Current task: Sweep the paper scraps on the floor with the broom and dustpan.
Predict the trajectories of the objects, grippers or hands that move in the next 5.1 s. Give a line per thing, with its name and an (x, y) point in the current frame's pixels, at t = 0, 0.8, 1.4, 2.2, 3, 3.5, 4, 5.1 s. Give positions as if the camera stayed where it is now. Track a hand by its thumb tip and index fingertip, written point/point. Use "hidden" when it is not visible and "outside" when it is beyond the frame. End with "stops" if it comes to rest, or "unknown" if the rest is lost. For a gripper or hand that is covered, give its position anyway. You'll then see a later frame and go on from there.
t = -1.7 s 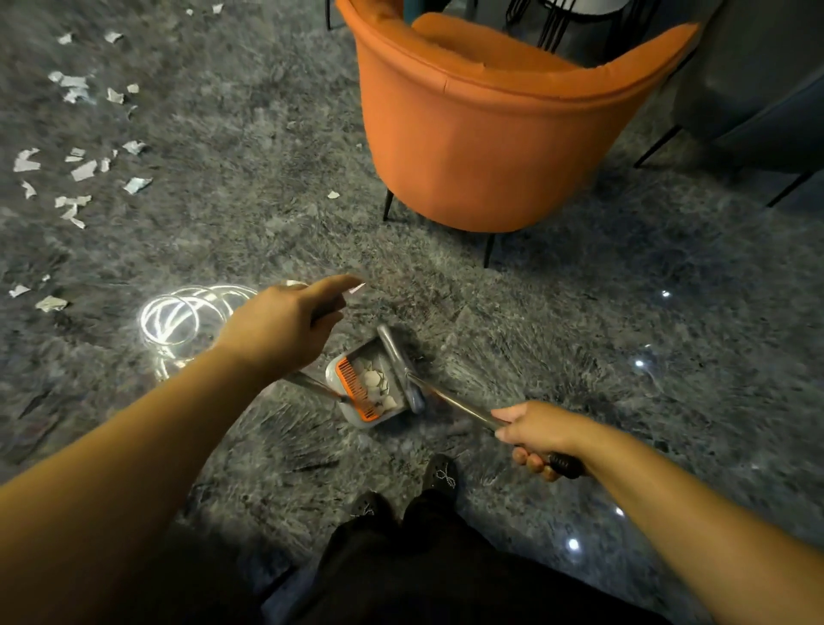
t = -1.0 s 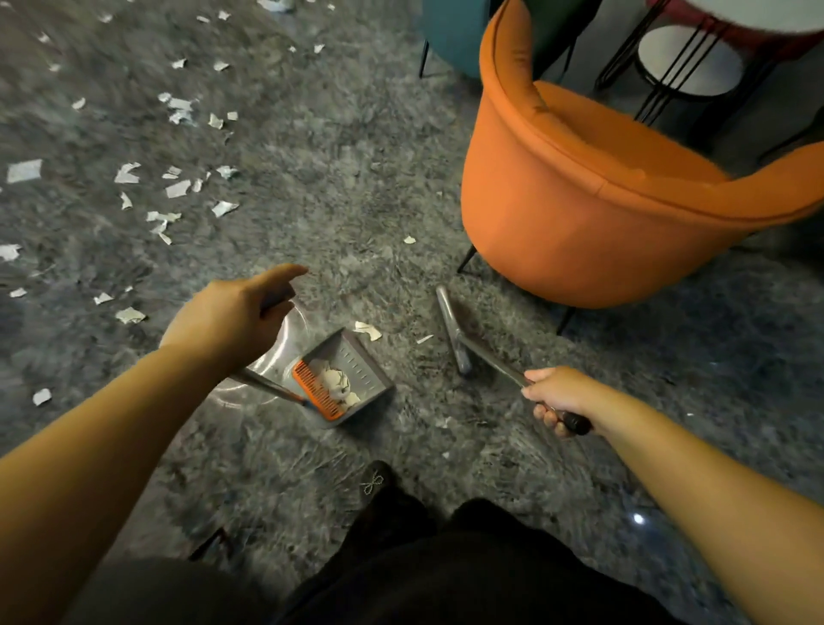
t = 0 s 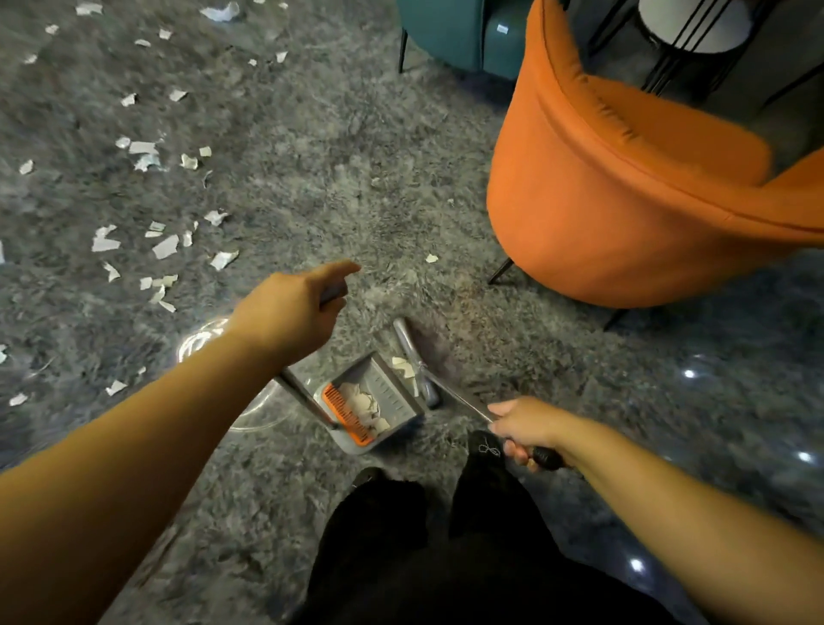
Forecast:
broom with metal handle: (444, 385) (379, 390) (447, 241) (418, 210) (408, 272) (536, 378) (749, 488) outside
gray dustpan with orange comb: (362, 403) (294, 399) (345, 234) (342, 185) (327, 220) (469, 291) (753, 402) outside
left hand: (341, 295)/(354, 255) (278, 299)/(293, 260) (320, 163)/(330, 126) (329, 117)/(343, 88) (338, 157)/(361, 128) (494, 220)/(534, 202) (798, 338)/outside outside
right hand: (493, 426)/(488, 401) (431, 448)/(433, 419) (481, 275)/(485, 264) (454, 228)/(457, 222) (431, 330)/(432, 320) (543, 453)/(535, 443) (760, 582)/(741, 566) outside

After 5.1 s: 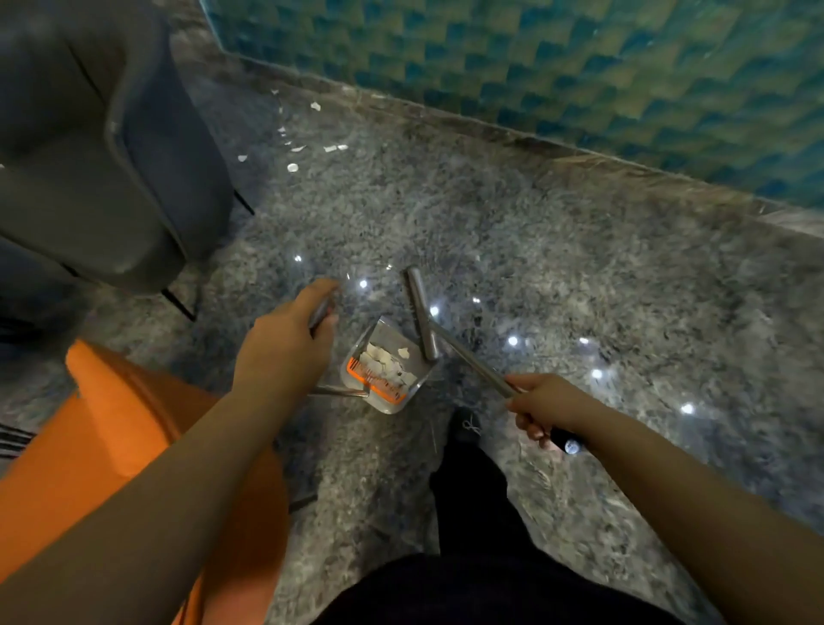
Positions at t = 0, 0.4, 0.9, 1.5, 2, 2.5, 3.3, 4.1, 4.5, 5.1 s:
broom with metal handle: (457, 348) (429, 201) (373, 109) (347, 35) outside outside (290, 1) outside (271, 5) outside
gray dustpan with orange comb: (385, 367) (375, 211) (321, 106) (294, 27) (263, 2) outside outside outside outside outside
round paper scrap: (292, 167) (292, 167) (292, 167) (292, 167) (292, 167) (292, 167) (292, 167) outside outside hidden
left hand: (333, 319)/(334, 281) (326, 170)/(323, 139) (276, 71)/(270, 49) outside outside outside outside outside outside outside
right hand: (510, 404)/(496, 386) (477, 229)/(460, 220) (413, 128)/(402, 126) (379, 41)/(374, 47) (351, 4)/outside outside outside/(313, 7) outside outside/(295, 10) outside

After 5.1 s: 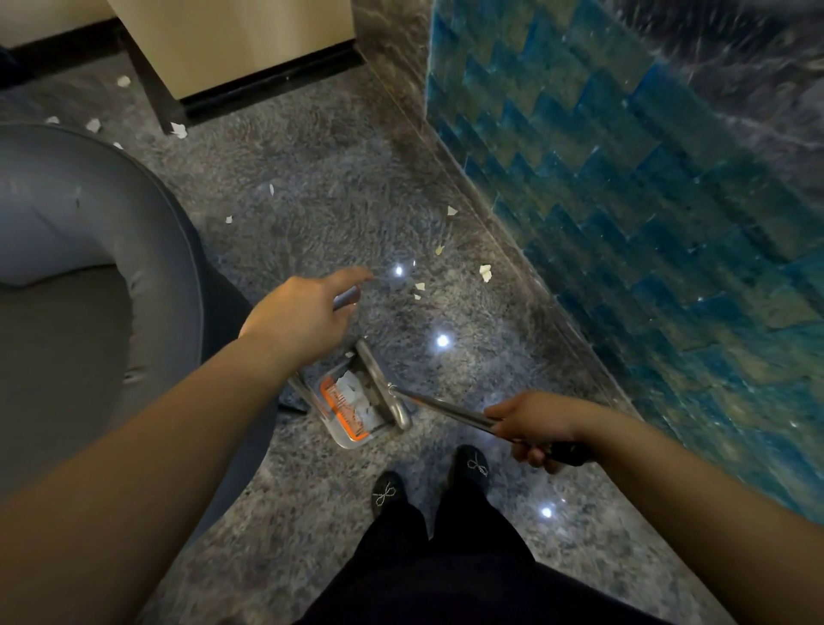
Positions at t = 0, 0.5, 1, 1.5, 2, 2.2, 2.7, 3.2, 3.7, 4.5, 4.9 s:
broom with metal handle: (425, 399) (424, 337) (400, 258) (384, 278) (412, 355) (407, 358) (411, 335) (471, 253) (508, 156) (497, 161) (488, 201)
gray dustpan with orange comb: (353, 402) (339, 396) (345, 338) (342, 332) (348, 374) (346, 390) (340, 396) (395, 284) (429, 186) (427, 164) (421, 190)
left hand: (349, 300)/(367, 266) (290, 288)/(295, 251) (270, 275)/(255, 240) (275, 287)/(260, 252) (284, 313)/(269, 277) (282, 332)/(266, 295) (276, 366)/(261, 330) (351, 241)/(354, 204) (392, 135)/(403, 100) (401, 118)/(408, 89) (400, 134)/(406, 106)
right hand: (499, 429)/(478, 413) (486, 362)/(476, 361) (460, 262)/(452, 264) (449, 276)/(427, 274) (487, 341)/(463, 340) (487, 353)/(473, 352) (477, 346)/(477, 352) (533, 284)/(527, 290) (551, 185)/(546, 193) (528, 188)/(532, 196) (532, 234)/(527, 237)

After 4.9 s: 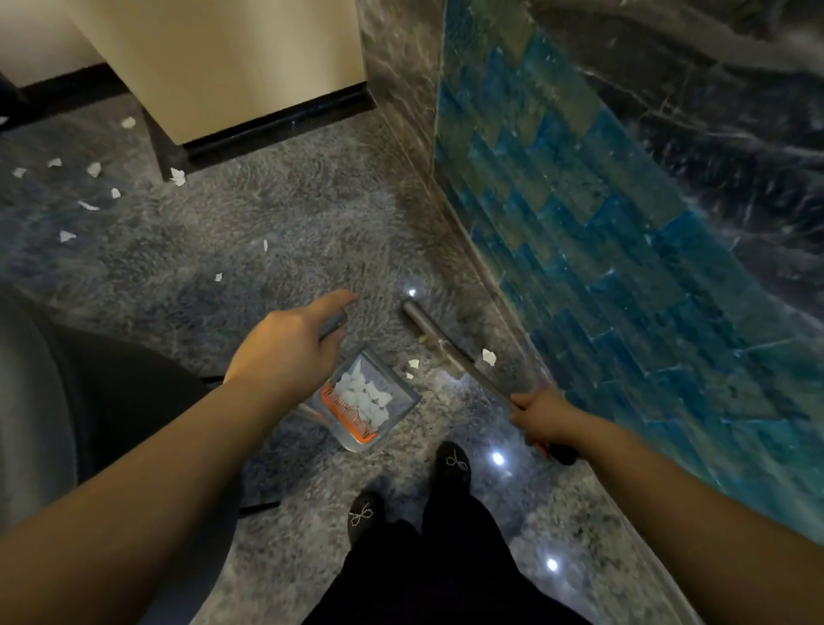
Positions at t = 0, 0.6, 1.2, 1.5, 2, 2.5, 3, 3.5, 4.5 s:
broom with metal handle: (466, 365) (478, 380) (493, 380) (444, 383) (395, 415) (414, 365) (365, 262) (260, 188) (170, 105)
gray dustpan with orange comb: (363, 401) (346, 412) (347, 392) (341, 390) (315, 403) (327, 385) (257, 293) (149, 212) (9, 121)
left hand: (342, 326)/(352, 287) (317, 317)/(336, 282) (344, 295)/(364, 262) (339, 290)/(359, 256) (324, 305)/(346, 270) (280, 299)/(289, 255) (177, 212)/(169, 166) (68, 159)/(54, 120) outside
right hand: (517, 417)/(509, 424) (525, 449)/(520, 436) (525, 439)/(524, 444) (489, 449)/(483, 450) (455, 463)/(442, 453) (478, 407)/(465, 392) (427, 283)/(413, 280) (313, 185)/(323, 191) (200, 94)/(210, 105)

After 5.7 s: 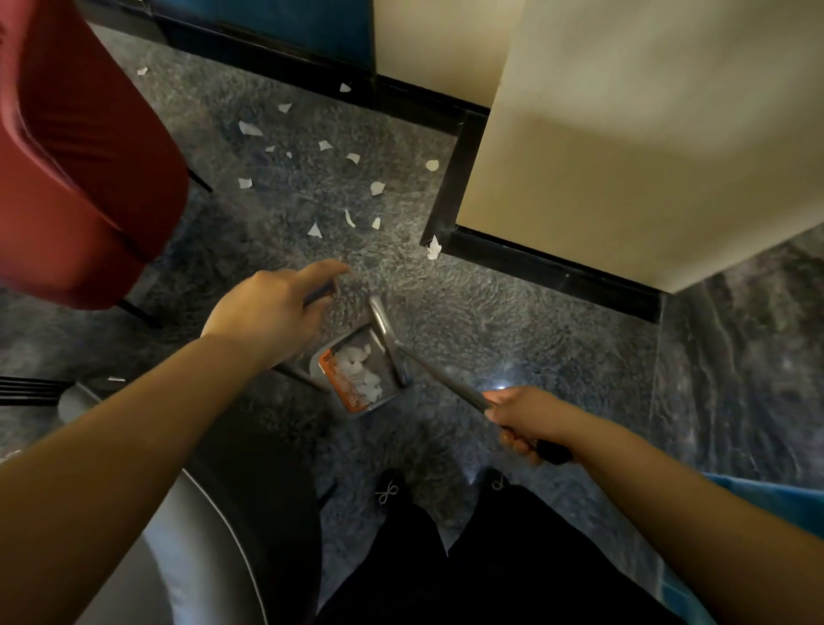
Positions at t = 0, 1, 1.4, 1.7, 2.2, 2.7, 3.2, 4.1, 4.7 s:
broom with metal handle: (427, 367) (481, 172) (442, 160) (398, 157) (387, 120) (379, 77) (373, 74) (239, 95) (258, 46)
gray dustpan with orange comb: (355, 371) (382, 152) (361, 116) (348, 109) (305, 85) (243, 54) (232, 31) (159, 32) (176, 11)
torn white paper scrap: (434, 247) (434, 247) (417, 147) hidden hidden hidden hidden hidden hidden
left hand: (327, 296)/(343, 257) (357, 92)/(368, 64) (360, 63)/(377, 42) (352, 53)/(366, 33) (281, 23)/outside outside outside outside outside
right hand: (488, 411)/(481, 394) (520, 194)/(517, 191) (472, 187)/(468, 193) (436, 180)/(428, 188) (423, 140)/(419, 152) (407, 88)/(412, 94) (400, 75)/(403, 84) (270, 91)/(285, 106) (288, 53)/(307, 66)

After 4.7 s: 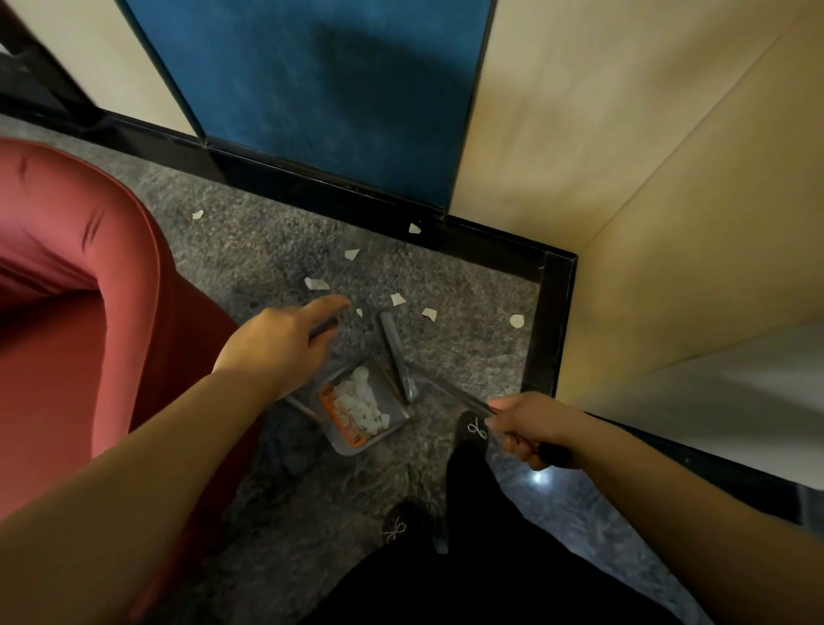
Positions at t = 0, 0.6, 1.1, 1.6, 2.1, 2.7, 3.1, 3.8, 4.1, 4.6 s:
broom with metal handle: (431, 379) (526, 278) (576, 249) (530, 234) (456, 224) (427, 235) (415, 193) (428, 142) (413, 147) (390, 155)
gray dustpan with orange comb: (359, 405) (415, 274) (482, 205) (473, 181) (397, 185) (340, 184) (324, 162) (342, 98) (347, 101) (336, 122)
round paper scrap: (516, 321) (516, 321) (516, 321) hidden hidden (415, 286) (383, 267) (383, 267) hidden hidden
left hand: (331, 326)/(344, 291) (402, 216)/(418, 190) (464, 154)/(482, 135) (446, 139)/(462, 115) (374, 143)/(387, 116) (314, 141)/(328, 112) (301, 120)/(310, 94) (310, 74)/(308, 47) (309, 77)/(306, 47) (292, 100)/(287, 67)
right hand: (489, 420)/(492, 398) (560, 315)/(554, 311) (604, 286)/(595, 282) (555, 270)/(552, 262) (496, 252)/(497, 250) (457, 258)/(459, 258) (444, 211)/(449, 209) (460, 141)/(458, 143) (453, 144)/(448, 148) (431, 155)/(425, 156)

